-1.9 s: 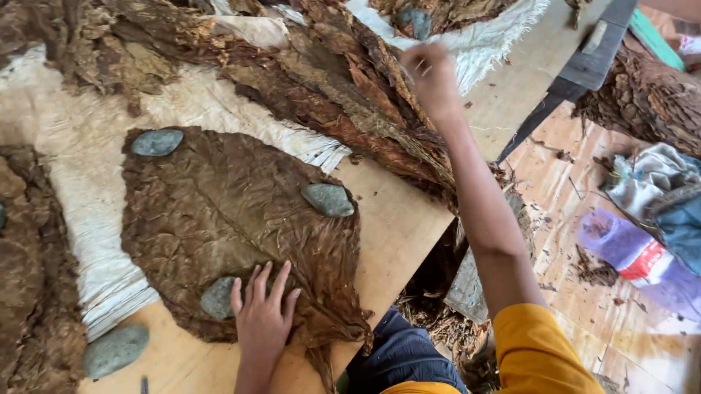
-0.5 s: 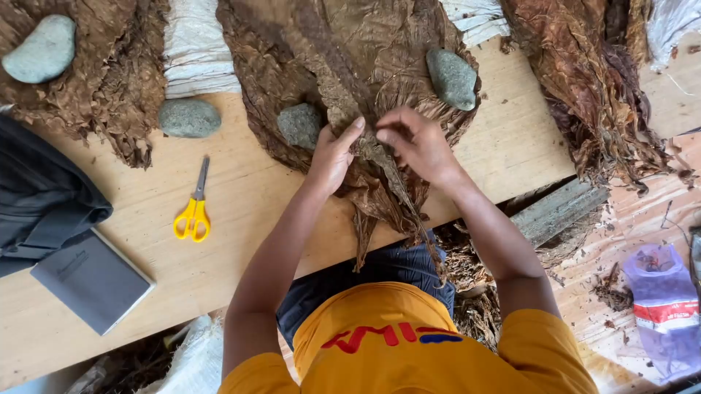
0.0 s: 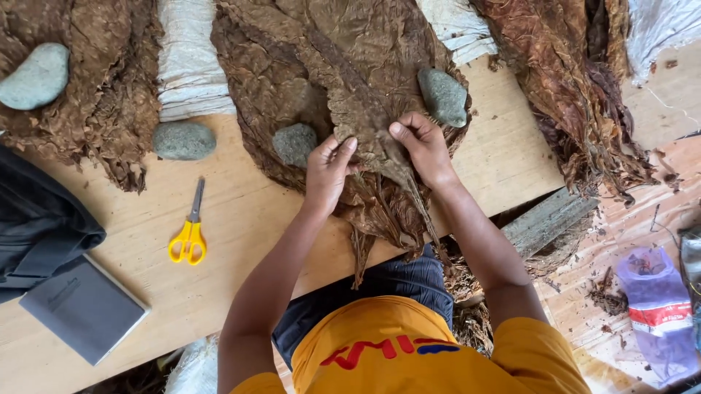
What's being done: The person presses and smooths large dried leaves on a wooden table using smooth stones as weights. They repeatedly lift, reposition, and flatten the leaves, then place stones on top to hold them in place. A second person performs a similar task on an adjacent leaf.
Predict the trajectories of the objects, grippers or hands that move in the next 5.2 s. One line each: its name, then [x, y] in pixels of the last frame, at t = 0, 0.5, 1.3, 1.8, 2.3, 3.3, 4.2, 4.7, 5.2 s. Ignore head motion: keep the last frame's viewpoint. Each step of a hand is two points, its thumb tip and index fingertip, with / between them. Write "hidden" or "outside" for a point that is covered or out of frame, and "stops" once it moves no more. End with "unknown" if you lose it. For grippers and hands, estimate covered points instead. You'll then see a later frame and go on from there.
large dried tobacco leaf: [359, 109] [363, 125] [427, 187] [486, 181] [516, 222] [517, 220] [525, 170] [507, 159] [372, 78]
left hand: [354, 142]/[355, 131] [317, 163]/[320, 158] [401, 153]/[394, 149] [462, 188]/[462, 203] [465, 203]/[469, 191] [489, 178]/[493, 174] [526, 204]/[512, 204] [507, 155]/[492, 164] outside
right hand: [393, 125]/[394, 132] [382, 160]/[393, 137] [506, 211]/[504, 207] [511, 202]/[510, 202] [606, 219]/[600, 222] [600, 200]/[583, 198] [569, 238]/[601, 155] [581, 195]/[586, 194] unknown

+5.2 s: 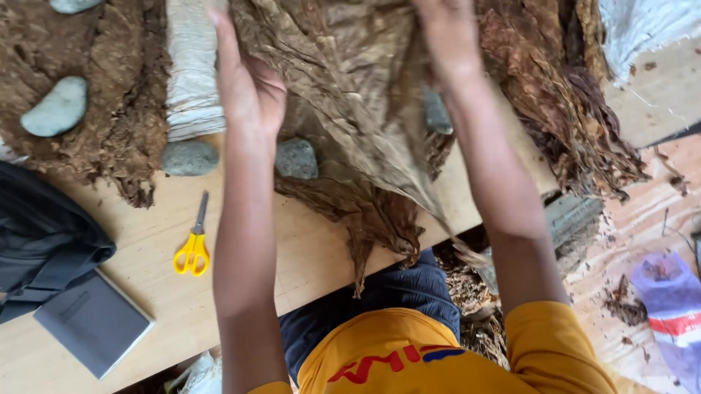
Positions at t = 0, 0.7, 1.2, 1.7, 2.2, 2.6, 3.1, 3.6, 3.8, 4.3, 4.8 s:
large dried tobacco leaf: [356, 93] [315, 70] [312, 66] [322, 83] [323, 96] [324, 97] [326, 103] [328, 66] stops
left hand: [228, 22]/[252, 6] [242, 50]/[237, 53] [227, 35]/[216, 41] [260, 50]/[226, 40] [262, 80]/[258, 64] [273, 125]/[253, 95] [290, 155]/[267, 118] [344, 78]/[332, 44] [370, 70]/[346, 49] [378, 87]/[355, 54] [379, 87]/[351, 54]

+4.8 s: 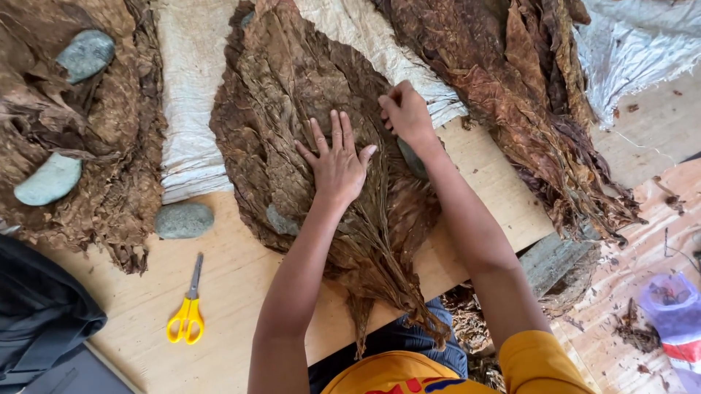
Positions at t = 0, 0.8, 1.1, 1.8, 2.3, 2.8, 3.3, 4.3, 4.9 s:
large dried tobacco leaf: [320, 131] [322, 130] [325, 128] [328, 130] [339, 132] [336, 132] [336, 132] [342, 130] [342, 131]
elongated gray-green stone: [412, 159] [412, 159] [412, 159] hidden hidden [412, 156] [440, 140] [462, 144] [462, 144]
left hand: [372, 145]/[344, 115] [378, 151]/[358, 116] [381, 150]/[361, 117] [371, 145]/[360, 118] [377, 145]/[372, 131] [385, 157]/[375, 129] [389, 163]/[378, 128] [397, 169]/[386, 129] [402, 171]/[382, 126]
right hand: [379, 101]/[384, 102] [345, 93]/[364, 88] [363, 74]/[374, 79] [372, 161]/[391, 151] [393, 149]/[401, 147] [404, 157]/[410, 142] [432, 168]/[452, 132] [402, 160]/[406, 158] [408, 164]/[387, 141]

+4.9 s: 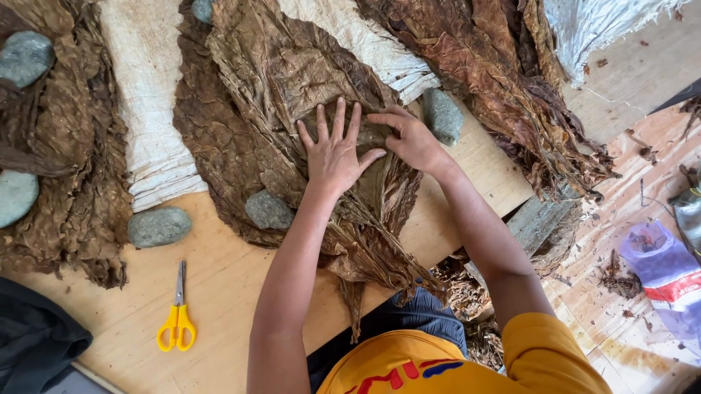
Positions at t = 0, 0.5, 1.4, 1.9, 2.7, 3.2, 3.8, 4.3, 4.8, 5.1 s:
large dried tobacco leaf: [318, 115] [325, 120] [324, 123] [324, 123] [324, 123] [308, 131] [303, 146] [296, 156] [299, 140] [303, 136]
elongated gray-green stone: [442, 116] [442, 116] [438, 113] [385, 148] [391, 149] stops
speckled gray rounded stone: [268, 210] [268, 210] [268, 210] [268, 210] [266, 210] [288, 171] [329, 132] [327, 133] [277, 199] [271, 204]
left hand: [384, 150]/[359, 105] [385, 178]/[370, 113] [390, 168]/[380, 122] [388, 173]/[371, 119] [211, 148]/[204, 131] [253, 155]/[255, 162] [246, 176]/[242, 178] [237, 213]/[239, 208] [261, 233]/[240, 201] [263, 246]/[243, 205]
right hand: [390, 142]/[365, 121] [393, 162]/[371, 107] [430, 144]/[441, 97] [389, 177]/[386, 135] [278, 235]/[246, 205] [287, 189]/[270, 154] [332, 127]/[323, 113] [329, 128]/[323, 112] [280, 219]/[257, 185] [278, 223]/[254, 202]

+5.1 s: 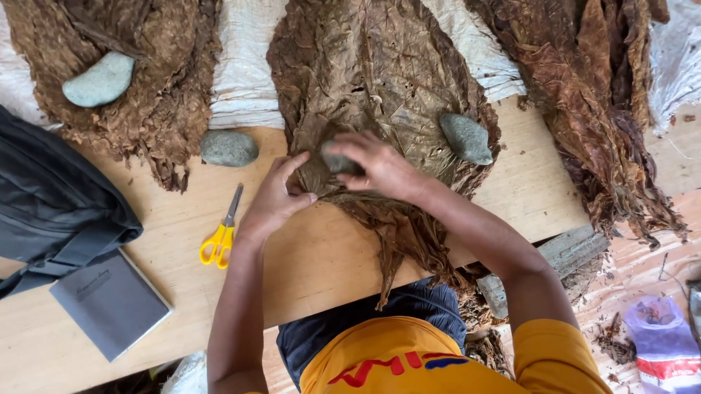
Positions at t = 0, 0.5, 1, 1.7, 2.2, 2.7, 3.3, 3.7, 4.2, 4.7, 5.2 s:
speckled gray rounded stone: [337, 158] [341, 131] [341, 131] [345, 128] [343, 170] [349, 170] stops
left hand: [313, 197]/[305, 153] [310, 186]/[321, 170] [340, 197]/[312, 166] [333, 207]/[301, 164] [331, 207]/[302, 169] [299, 70]/[299, 69] [306, 47]/[291, 47] [284, 52]/[271, 58] [302, 84]/[278, 47] [346, 54]/[341, 27] [379, 46]/[360, 25]
right hand: [339, 178]/[325, 150] [348, 181]/[328, 138] [355, 206]/[334, 143] [344, 155]/[336, 111] [346, 189]/[331, 155] [343, 86]/[354, 50] [340, 89]/[346, 52] [342, 88]/[348, 52] [341, 88]/[349, 54] [349, 93]/[353, 59] [393, 45]/[407, 31]

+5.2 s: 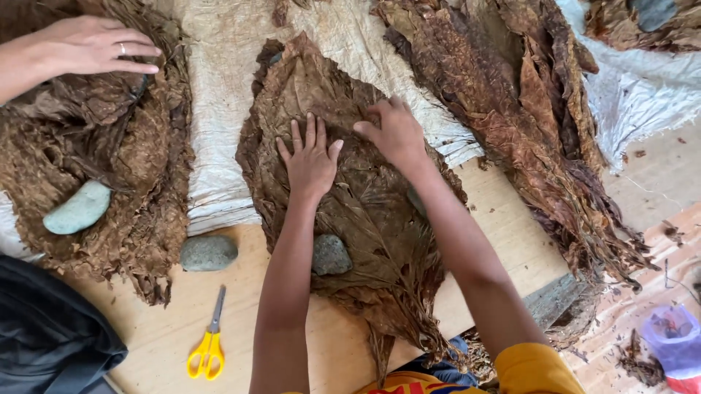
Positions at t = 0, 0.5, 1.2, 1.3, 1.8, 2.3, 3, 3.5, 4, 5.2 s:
large dried tobacco leaf: [350, 186] [352, 187] [349, 182] [350, 183] [343, 177] stops
blue-gray oval stone: [275, 58] [275, 58] [275, 58] [275, 58] [275, 58] [275, 58] [275, 58] [292, 56] [309, 54] [297, 76]
left hand: [339, 139]/[321, 121] [349, 148]/[329, 121] [338, 130]/[315, 104] [337, 128]/[313, 99] [341, 122]/[319, 94] [339, 123]/[318, 95] [339, 123]/[317, 96] [340, 122]/[319, 98] stops
right hand: [353, 133]/[364, 119] [368, 106]/[384, 109] [300, 78]/[320, 78] [294, 71]/[307, 64] [260, 25]/[279, 33] [251, 61]/[254, 56] [254, 21]/[257, 33] [325, 63]/[282, 49] [308, 69]/[292, 39] [297, 96]/[287, 68]

